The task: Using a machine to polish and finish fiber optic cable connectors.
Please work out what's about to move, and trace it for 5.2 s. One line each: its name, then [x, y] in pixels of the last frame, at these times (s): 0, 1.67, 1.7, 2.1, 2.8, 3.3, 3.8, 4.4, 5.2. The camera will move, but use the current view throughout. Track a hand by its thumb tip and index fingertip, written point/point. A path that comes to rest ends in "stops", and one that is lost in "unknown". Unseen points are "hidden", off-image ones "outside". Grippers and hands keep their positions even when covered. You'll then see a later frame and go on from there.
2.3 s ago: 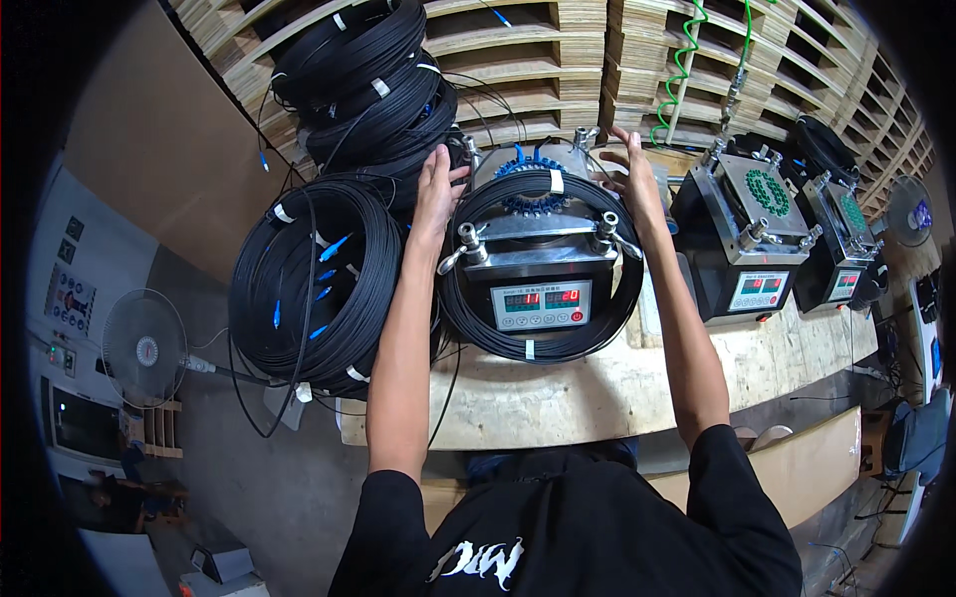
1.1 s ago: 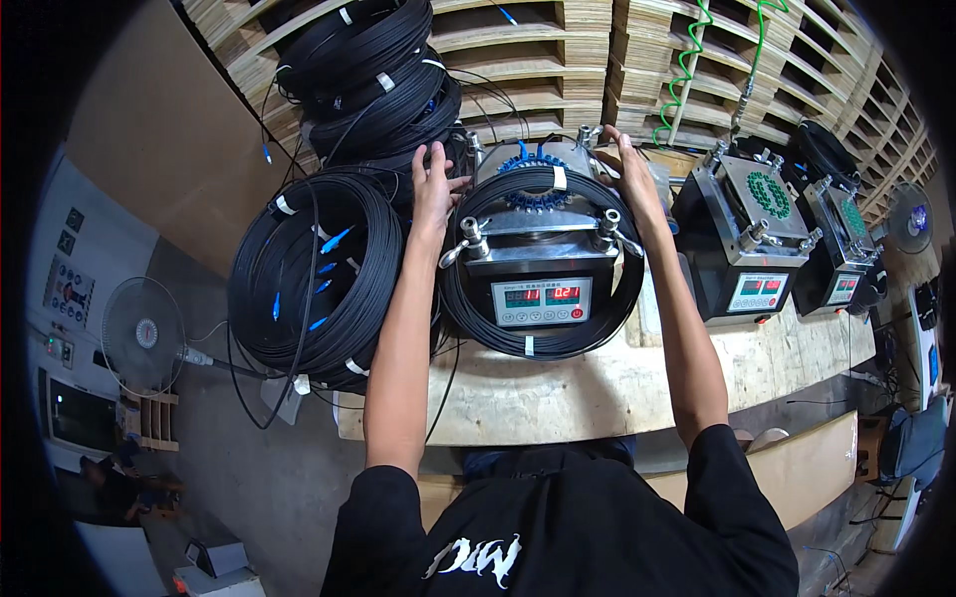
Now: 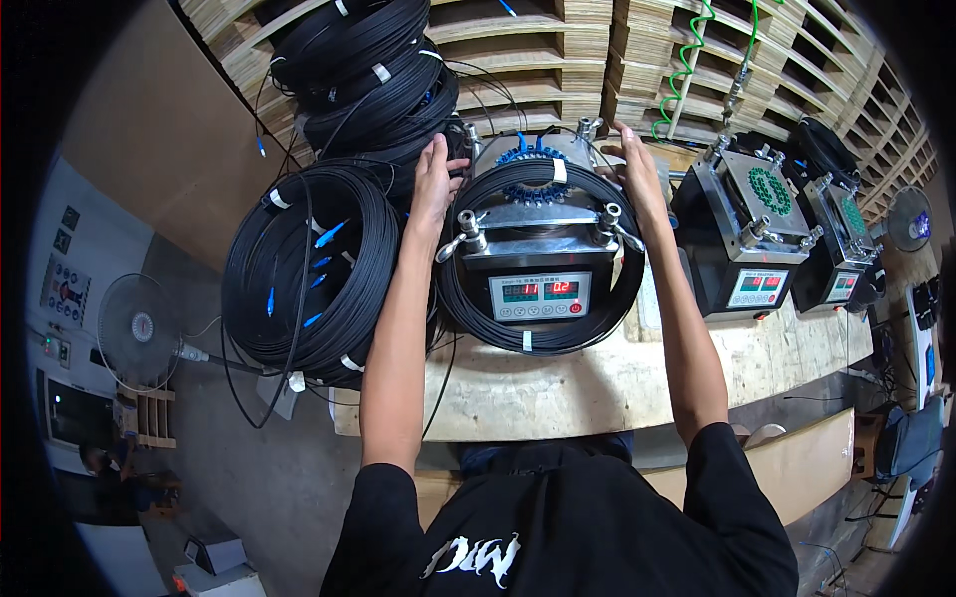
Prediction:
left hand: [438, 134]/[441, 138] [432, 137]/[422, 141] [430, 137]/[421, 142] [437, 135]/[428, 134] [436, 134]/[428, 133] [426, 141]/[422, 141] [441, 135]/[432, 136] stops

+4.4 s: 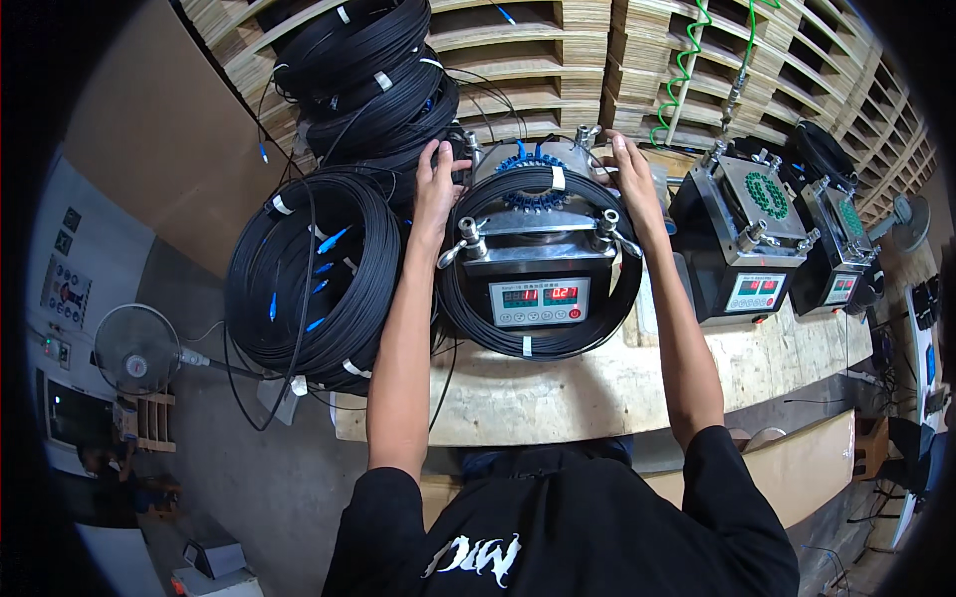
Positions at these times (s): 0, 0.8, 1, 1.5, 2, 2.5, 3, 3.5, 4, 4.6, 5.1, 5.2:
left hand: [445, 142]/[437, 141] [440, 145]/[434, 144] [433, 144]/[422, 144] [436, 145]/[440, 145] [444, 141]/[444, 138] [428, 142]/[433, 140] [425, 142]/[436, 142] [429, 139]/[437, 136] [424, 142]/[421, 145] stops
right hand: [620, 139]/[605, 134] [618, 138]/[604, 136] [617, 138]/[604, 129] [620, 138]/[609, 132] [625, 138]/[613, 130] [621, 139]/[605, 129] [630, 137]/[609, 134] [642, 137]/[627, 131] [633, 135]/[620, 128] [633, 135]/[615, 129] [587, 118]/[602, 137] [583, 120]/[596, 136]

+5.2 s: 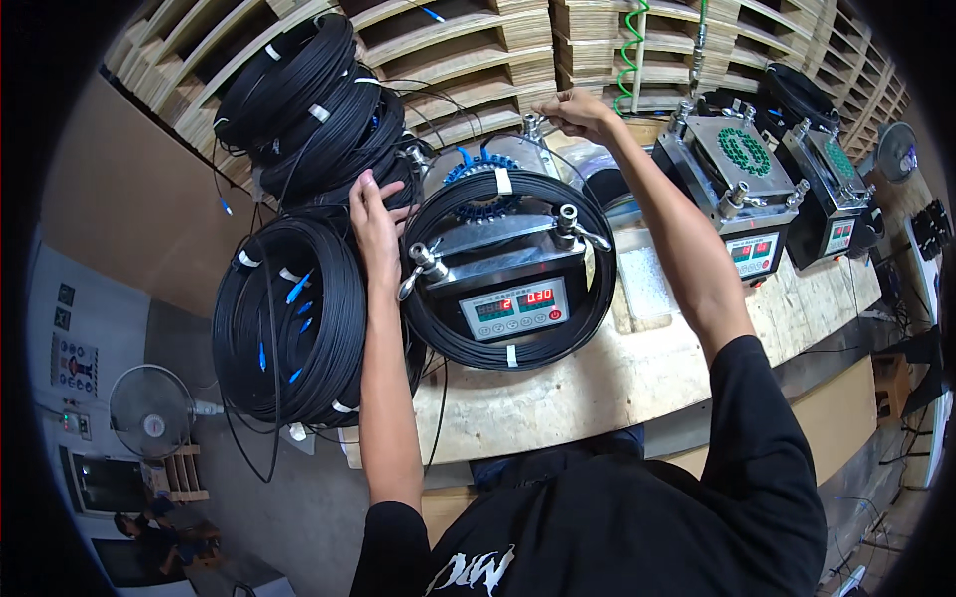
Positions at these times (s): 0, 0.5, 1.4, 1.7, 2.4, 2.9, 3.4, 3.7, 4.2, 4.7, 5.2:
metal clamp lever: [544, 118] [534, 123] [542, 127] [546, 121] [529, 126] stops
metal clamp lever: [414, 158] [414, 158] [414, 158] [414, 158] [424, 161] [432, 157] [423, 157] [433, 149] [429, 156] stops
left hand: [367, 176]/[374, 171] [366, 178]/[374, 173] [376, 173]/[379, 170] [382, 167]/[383, 166] [402, 152]/[409, 152] [408, 141]/[417, 145] [373, 151]/[416, 151] [381, 126]/[450, 134] [404, 181]/[404, 172] [420, 283]/[412, 277] [409, 279]/[407, 277]
right hand: [534, 106]/[551, 120] [553, 105]/[557, 99] [550, 111]/[547, 118] [556, 97]/[544, 116] [553, 93]/[531, 120] [579, 133]/[566, 129] [574, 135]/[559, 133] [574, 136]/[559, 135] [582, 157]/[580, 143] [595, 231]/[602, 238] [598, 229]/[604, 237]

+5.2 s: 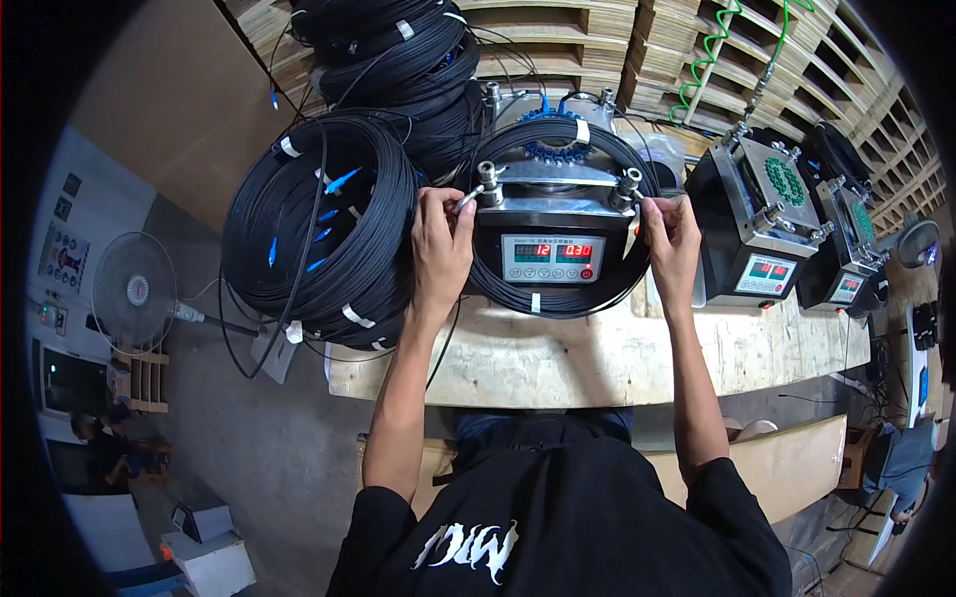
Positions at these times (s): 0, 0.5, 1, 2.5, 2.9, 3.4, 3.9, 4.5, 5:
metal clamp lever: [466, 200] [468, 198] [480, 205] [518, 188] stops
metal clamp lever: [642, 200] [643, 199] [641, 197] [644, 203] [643, 208] [635, 206] [602, 198] stops
left hand: [463, 197]/[458, 196] [472, 205]/[462, 199] [492, 212]/[478, 207] [502, 188]/[467, 147] [503, 190]/[468, 148] [507, 189]/[472, 148] [507, 191]/[472, 149] [539, 107]/[521, 79] [546, 106]/[538, 100]
right hand: [647, 202]/[649, 213] [651, 203]/[651, 213] [650, 202]/[651, 212] [653, 213]/[646, 205] [647, 215]/[647, 209] [638, 218]/[639, 219] [594, 207]/[606, 207] [581, 92]/[591, 81] [561, 117]/[567, 115]

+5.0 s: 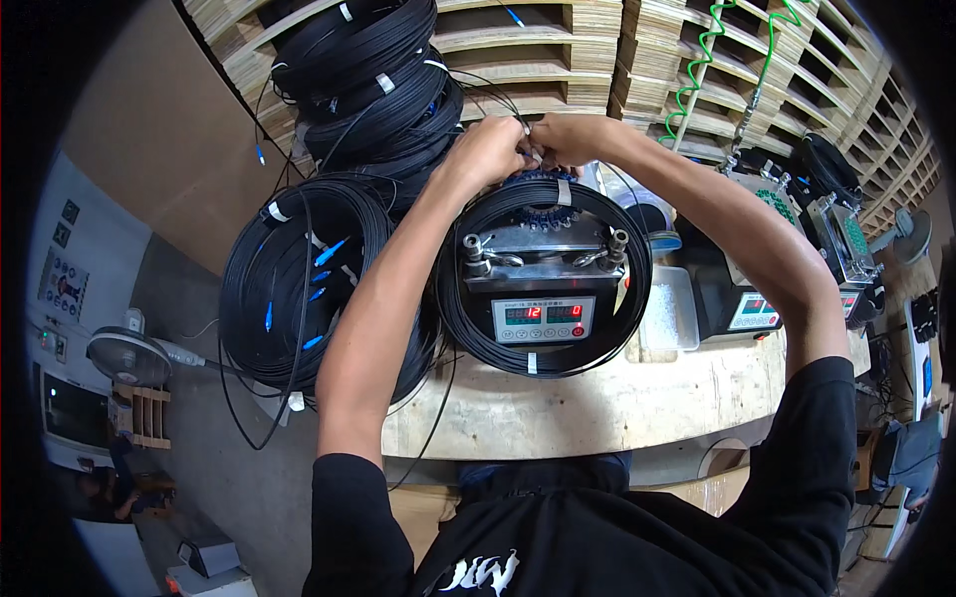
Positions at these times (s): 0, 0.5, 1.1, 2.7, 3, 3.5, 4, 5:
coiled black fiber cable with blue connectors: [544, 276] [544, 276] [537, 277] [541, 281] [543, 282] [546, 280] [560, 291] [528, 429]
left hand: [529, 161]/[520, 154] [525, 162]/[530, 154] [527, 163]/[510, 160] [445, 197]/[450, 178] [470, 209]/[469, 199] [487, 224]/[473, 195] [458, 196]/[439, 163] [491, 377]/[481, 359]
right hand: [545, 168]/[551, 166] [556, 159]/[562, 158] [553, 162]/[558, 155] [616, 181]/[608, 170] [598, 208]/[601, 194] [590, 213]/[604, 195] [647, 203]/[654, 162] [569, 373]/[576, 361]

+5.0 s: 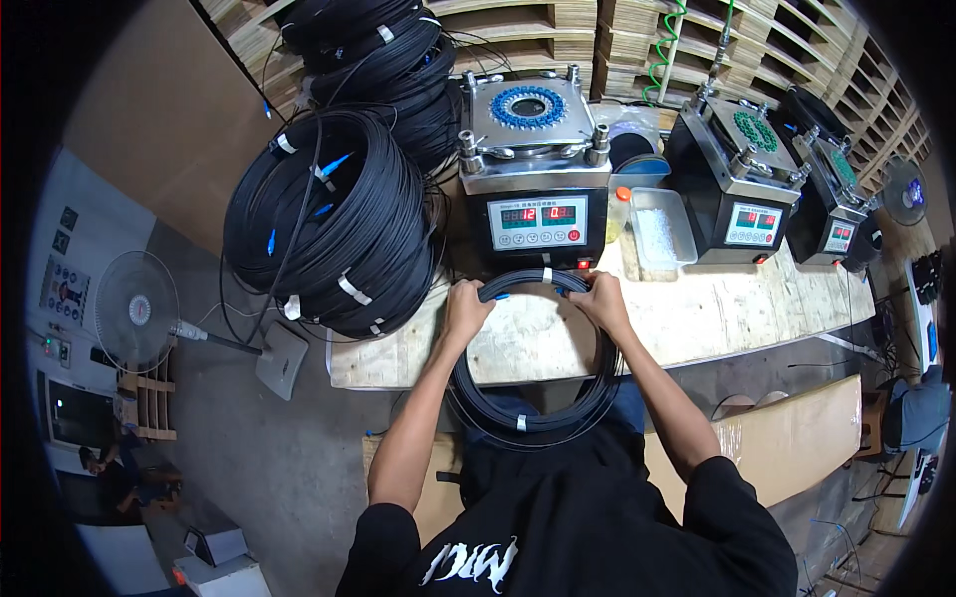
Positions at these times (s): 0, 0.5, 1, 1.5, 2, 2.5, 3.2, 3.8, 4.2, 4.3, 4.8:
square metal polishing fixture with blue ring: [527, 107] [527, 107] [527, 107] [527, 107] [530, 106] [510, 42] [472, 53] [468, 64] [465, 63] [465, 65] [433, 76]
left hand: [494, 305]/[483, 288] [489, 309]/[481, 286] [493, 301]/[483, 287] [456, 125]/[455, 122] [478, 118]/[472, 112] [482, 97]/[471, 87] [462, 99]/[452, 105] [461, 110]/[456, 114] [461, 108]/[449, 119] [464, 109]/[451, 119] [434, 117]/[425, 124]
right hand: [572, 297]/[579, 286] [577, 301]/[590, 280] [580, 302]/[589, 283] [618, 127]/[612, 136] [579, 104]/[573, 107] [538, 12]/[539, 25] [514, 61]/[481, 18] [514, 73]/[470, 31] [515, 75]/[471, 35] [519, 76]/[478, 40] [686, 36]/[674, 31]

